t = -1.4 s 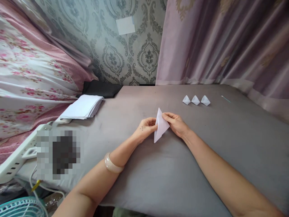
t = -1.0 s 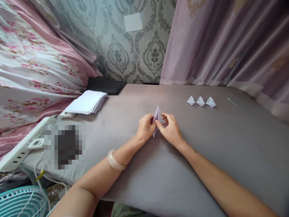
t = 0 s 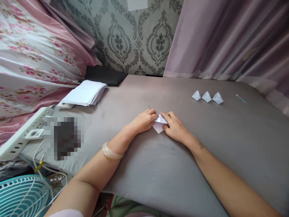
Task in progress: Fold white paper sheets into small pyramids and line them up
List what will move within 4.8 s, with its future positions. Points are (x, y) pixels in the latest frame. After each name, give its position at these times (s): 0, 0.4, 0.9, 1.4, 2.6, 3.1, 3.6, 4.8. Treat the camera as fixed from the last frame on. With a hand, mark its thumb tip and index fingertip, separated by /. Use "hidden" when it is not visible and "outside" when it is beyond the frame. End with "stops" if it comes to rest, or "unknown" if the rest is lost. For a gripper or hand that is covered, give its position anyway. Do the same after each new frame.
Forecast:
left hand: (156, 120)/(159, 119) (153, 120)/(155, 119) (152, 122)/(154, 122) (151, 123)/(153, 124) (154, 124)/(151, 127) (158, 127)/(160, 129) (150, 129)/(160, 129) (151, 123)/(162, 118)
right hand: (165, 124)/(159, 114) (165, 125)/(159, 116) (168, 125)/(162, 120) (169, 126)/(164, 127) (161, 128)/(167, 125) (165, 126)/(165, 124) (166, 134)/(159, 127) (162, 133)/(158, 130)

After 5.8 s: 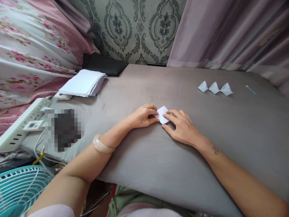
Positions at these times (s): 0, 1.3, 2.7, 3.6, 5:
left hand: (159, 119)/(160, 117) (157, 113)/(154, 116) (158, 113)/(155, 113) (157, 114)/(167, 115) (154, 115)/(156, 118)
right hand: (164, 125)/(163, 117) (172, 116)/(175, 120) (171, 116)/(174, 121) (170, 117)/(167, 115) (169, 118)/(160, 113)

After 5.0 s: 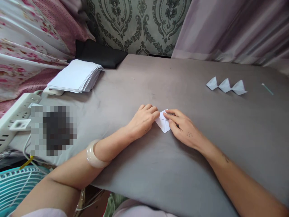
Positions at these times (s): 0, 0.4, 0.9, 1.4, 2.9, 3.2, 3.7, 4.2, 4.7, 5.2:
left hand: (155, 116)/(157, 119) (151, 127)/(153, 126) (157, 116)/(155, 117) (163, 116)/(159, 116) (160, 116)/(158, 118) (157, 121)/(158, 121) (157, 115)/(153, 120) (156, 115)/(152, 118) stops
right hand: (172, 120)/(162, 114) (173, 125)/(162, 117) (167, 121)/(162, 120) (169, 118)/(170, 103) (177, 118)/(171, 120) (172, 124)/(169, 124) (174, 117)/(175, 123) (172, 117)/(176, 123) (175, 119)/(177, 124) (174, 119)/(177, 125)

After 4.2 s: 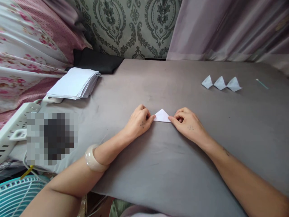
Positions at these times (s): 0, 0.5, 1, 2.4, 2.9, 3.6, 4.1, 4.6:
left hand: (154, 117)/(150, 120) (154, 117)/(149, 119) (153, 117)/(149, 119) (150, 117)/(146, 122) (150, 118)/(149, 119) (154, 126)/(160, 123) (152, 126)/(163, 120) (154, 127)/(164, 122)
right hand: (170, 117)/(174, 123) (173, 119)/(175, 124) (172, 119)/(175, 124) (172, 122)/(160, 120) (173, 122)/(161, 119) (174, 123)/(161, 117) (174, 123)/(161, 117) (169, 130)/(161, 123)

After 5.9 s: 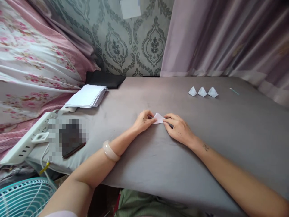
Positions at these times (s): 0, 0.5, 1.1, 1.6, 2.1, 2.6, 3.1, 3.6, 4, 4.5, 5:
white folded paper: (158, 119) (165, 114) (161, 112) (159, 112) (163, 116) (164, 119) (163, 122) (162, 115) (162, 117) (162, 114) (163, 120)
left hand: (157, 119)/(154, 118) (163, 117)/(155, 116) (161, 117)/(158, 115) (159, 117)/(156, 115) (162, 118)/(161, 116) (162, 118)/(159, 124) (162, 124)/(159, 125) (163, 119)/(157, 112) (164, 121)/(163, 115) (159, 114)/(159, 114) (164, 124)/(161, 126)
right hand: (166, 122)/(162, 122) (165, 117)/(164, 114) (168, 117)/(168, 109) (165, 121)/(162, 111) (165, 118)/(164, 118) (169, 121)/(164, 123) (169, 122)/(168, 126) (166, 119)/(170, 115) (165, 120)/(164, 118) (167, 114)/(163, 115) (168, 113)/(164, 112)

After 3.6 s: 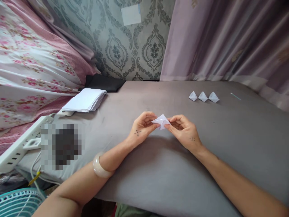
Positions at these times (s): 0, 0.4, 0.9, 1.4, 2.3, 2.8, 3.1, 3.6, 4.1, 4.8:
white folded paper: (162, 121) (161, 124) (162, 120) (162, 127) (158, 130) (160, 126) stops
left hand: (162, 126)/(156, 118) (164, 128)/(163, 121) (159, 120)/(158, 120) (164, 131)/(160, 133) (161, 124)/(158, 127) (156, 122)/(157, 120) (154, 129)/(159, 128) (157, 128)/(157, 129) (155, 124)/(155, 127) (157, 121)/(155, 126)
right hand: (166, 126)/(170, 122) (164, 127)/(164, 125) (166, 121)/(162, 121) (168, 119)/(164, 118) (163, 126)/(161, 127) (164, 123)/(163, 123) (166, 127)/(159, 128) (164, 130)/(161, 128) (166, 126)/(163, 128) (164, 123)/(165, 128)

